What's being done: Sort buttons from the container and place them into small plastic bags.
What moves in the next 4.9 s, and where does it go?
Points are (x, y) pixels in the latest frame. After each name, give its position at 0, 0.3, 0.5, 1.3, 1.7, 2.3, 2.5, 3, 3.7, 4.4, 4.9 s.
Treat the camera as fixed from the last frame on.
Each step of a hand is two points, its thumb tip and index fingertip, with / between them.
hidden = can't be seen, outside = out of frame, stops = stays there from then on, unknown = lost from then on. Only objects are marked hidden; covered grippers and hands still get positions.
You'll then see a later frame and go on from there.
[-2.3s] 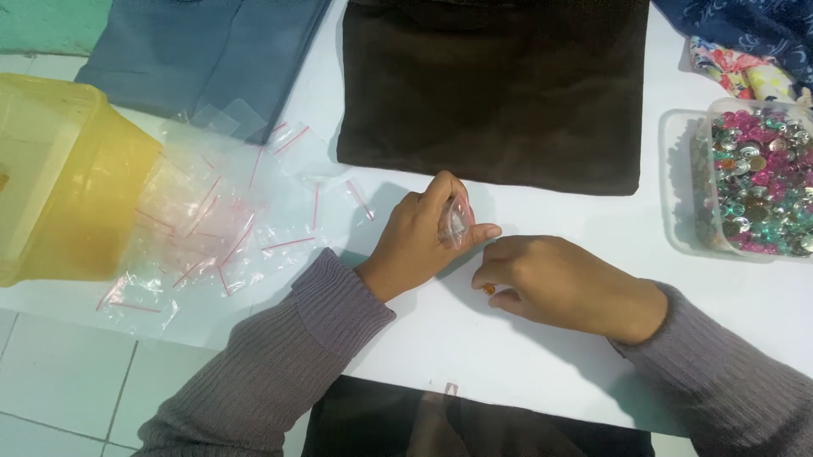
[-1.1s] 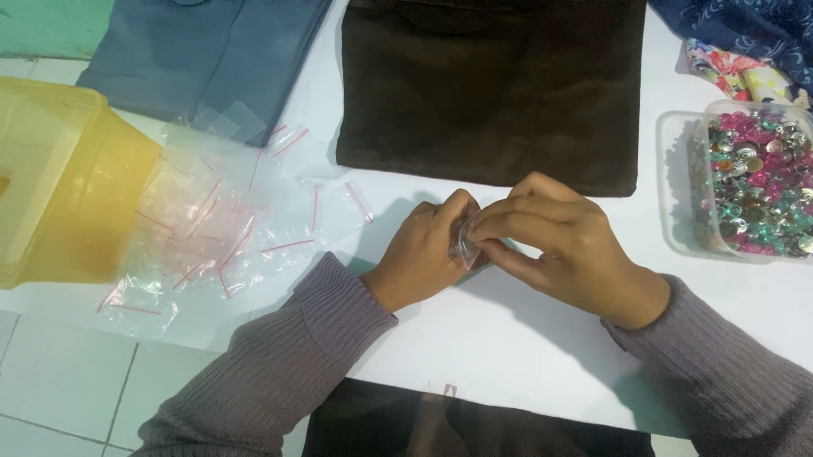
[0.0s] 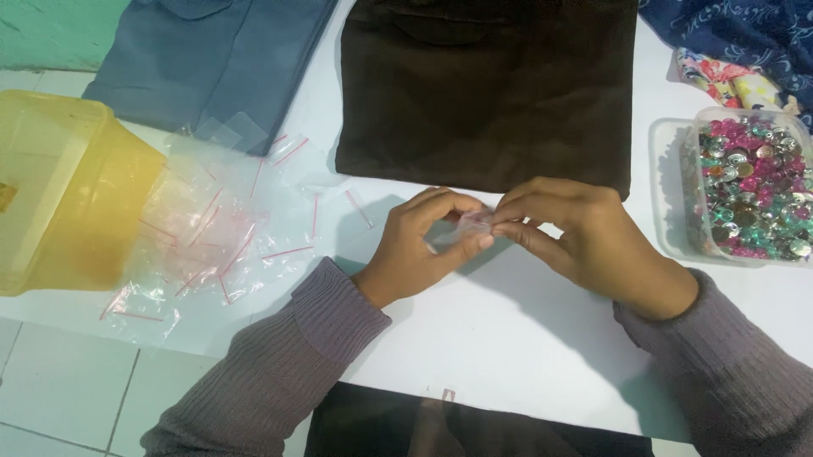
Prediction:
small clear zip bag with orange buttons: (467, 230) (484, 251) (486, 238) (476, 222) (477, 227) (474, 218) (467, 202) (461, 183) (402, 179) outside (39, 244)
left hand: (489, 236)/(482, 219) (481, 225)/(482, 227) (476, 215)/(479, 217) (467, 205)/(465, 220) (471, 212)/(469, 226) (456, 197)/(458, 213) (437, 180)/(446, 190) (471, 215)/(452, 177) (407, 219)/(390, 180) outside outside
right hand: (497, 235)/(491, 223) (499, 232)/(488, 217) (500, 208)/(491, 178) (491, 213)/(487, 184) (483, 223)/(479, 194) (505, 205)/(501, 180) (494, 216)/(495, 156) (486, 208)/(478, 184) (419, 211)/(416, 182) outside (40, 242)/(35, 235)

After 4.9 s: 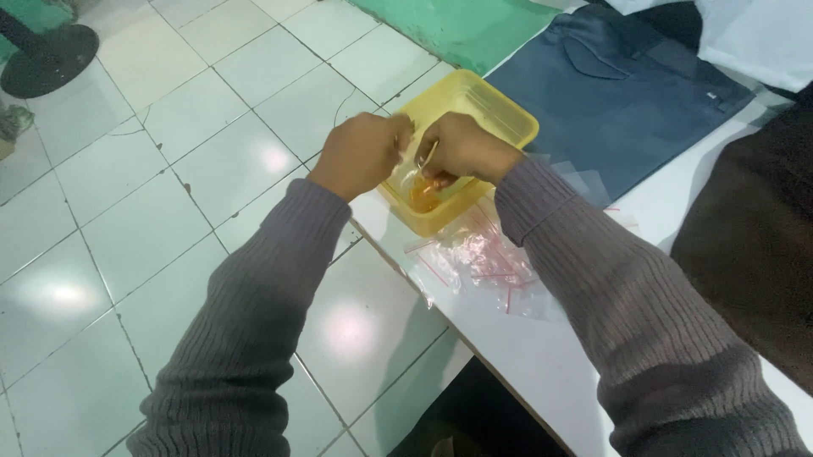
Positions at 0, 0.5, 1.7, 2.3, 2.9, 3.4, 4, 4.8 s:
left hand: (397, 160)/(397, 147) (416, 154)/(413, 149) (708, 246)/(726, 232) outside outside outside outside outside
right hand: (426, 176)/(422, 168) (430, 172)/(443, 157) (727, 261)/(723, 250) outside outside outside outside outside

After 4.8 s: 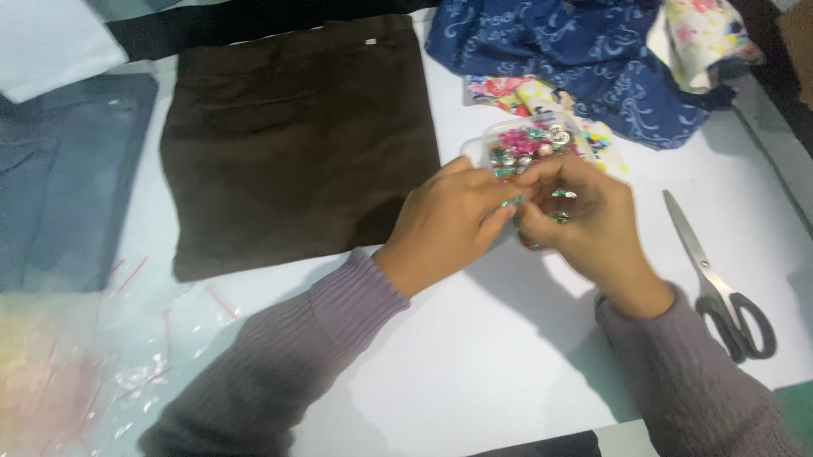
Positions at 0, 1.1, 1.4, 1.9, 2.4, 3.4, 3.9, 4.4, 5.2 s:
teal button: (511, 202) (322, 292) stops
teal button: hidden hidden hidden hidden hidden hidden (385, 278) (317, 316) (318, 309)
left hand: (508, 210)/(519, 194) (322, 302)/(321, 283) (313, 305)/(318, 279) (442, 276)/(458, 262) (510, 217)/(533, 210) (532, 211)/(540, 199) (384, 284)/(392, 277) (322, 319)/(320, 311) (313, 316)/(312, 303)
right hand: (515, 211)/(523, 183) (342, 297)/(327, 283) (346, 301)/(328, 276) (501, 232)/(485, 205) (569, 202)/(552, 183) (557, 195)/(549, 187) (421, 284)/(413, 276) (339, 315)/(333, 310) (336, 311)/(327, 306)

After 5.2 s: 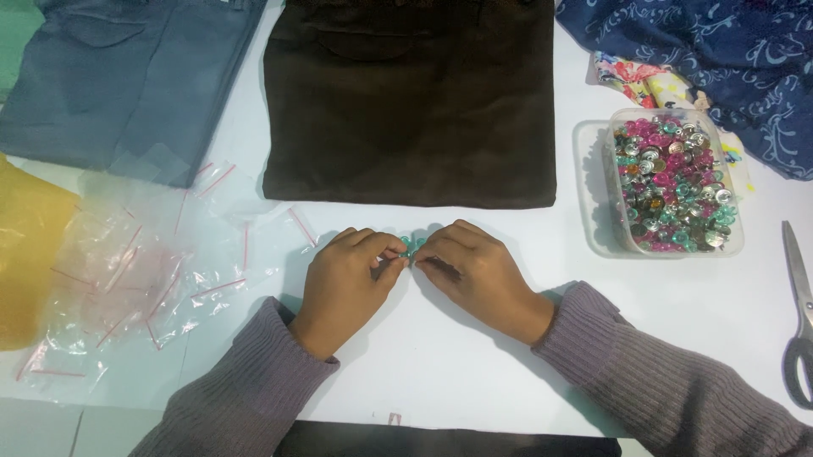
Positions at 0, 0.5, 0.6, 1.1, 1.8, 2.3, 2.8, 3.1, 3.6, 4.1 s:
teal button: hidden hidden hidden hidden hidden hidden hidden hidden (438, 263) (398, 265)
left hand: (396, 261)/(399, 248) (401, 262)/(397, 250) (403, 257)/(396, 245) (580, 259)/(585, 250) (625, 211)/(636, 224) (637, 205)/(642, 206) (651, 207)/(652, 195) (660, 197)/(657, 180) (437, 271)/(438, 259) (391, 272)/(392, 256)
right hand: (422, 261)/(417, 254) (430, 262)/(426, 257) (444, 260)/(439, 252) (571, 230)/(573, 209) (724, 206)/(703, 193) (688, 203)/(670, 183) (707, 190)/(692, 170) (699, 186)/(689, 156) (470, 279)/(468, 274) (413, 271)/(407, 268)

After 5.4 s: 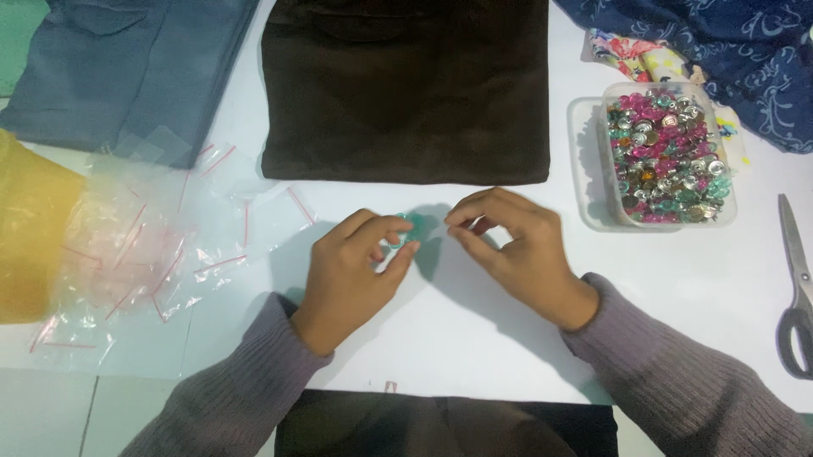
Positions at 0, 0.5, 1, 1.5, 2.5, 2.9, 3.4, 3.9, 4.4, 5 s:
teal button: hidden hidden hidden hidden hidden hidden hidden (510, 227) (416, 254) (410, 254)
left hand: (411, 247)/(409, 230) (649, 192)/(671, 179) (649, 189)/(664, 193) (639, 181)/(665, 178) (629, 178)/(675, 172) (642, 181)/(676, 174) (649, 170)/(695, 158) (454, 226)/(471, 210) (396, 263)/(399, 252) (393, 263)/(381, 262)
right hand: (452, 229)/(448, 220) (663, 181)/(667, 154) (724, 205)/(677, 184) (721, 192)/(687, 171) (704, 201)/(682, 192) (673, 202)/(667, 186) (679, 185)/(684, 180) (506, 238)/(514, 229) (414, 261)/(421, 251) (408, 264)/(411, 249)

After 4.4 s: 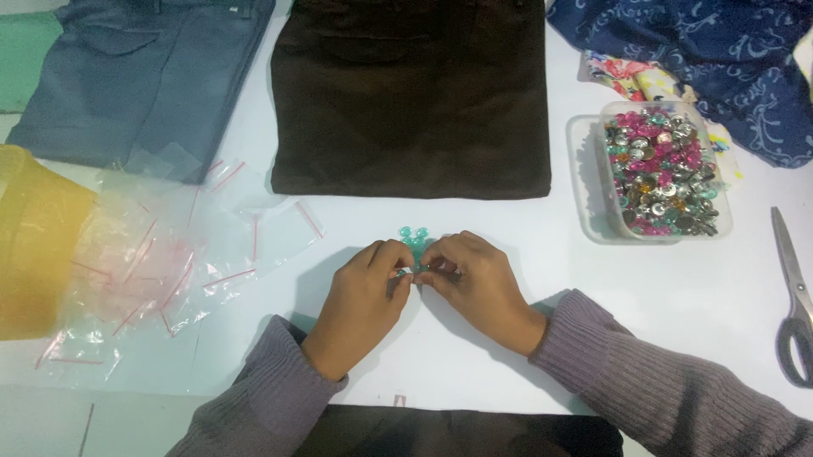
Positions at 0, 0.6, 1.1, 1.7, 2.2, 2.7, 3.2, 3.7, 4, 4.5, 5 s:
empty clear zip bag with red strip: hidden hidden hidden hidden (143, 277) (148, 267) (103, 264) (191, 278) (315, 238) (355, 204) (349, 219)
left hand: (405, 277)/(407, 266) (401, 277)/(391, 277) (369, 285)/(355, 292) (133, 318)/(103, 313) (149, 283)/(130, 263) (140, 266)/(134, 257) (119, 267)/(74, 258) (186, 275)/(166, 270) (313, 249)/(299, 236) (376, 206)/(353, 208) (383, 217)/(347, 222)
right hand: (422, 275)/(428, 265) (416, 278)/(419, 263) (403, 280)/(409, 263) (199, 310)/(189, 291) (158, 272)/(136, 257) (156, 257)/(157, 256) (108, 257)/(108, 254) (211, 274)/(212, 263) (331, 226)/(332, 200) (375, 195)/(369, 188) (363, 210)/(357, 211)

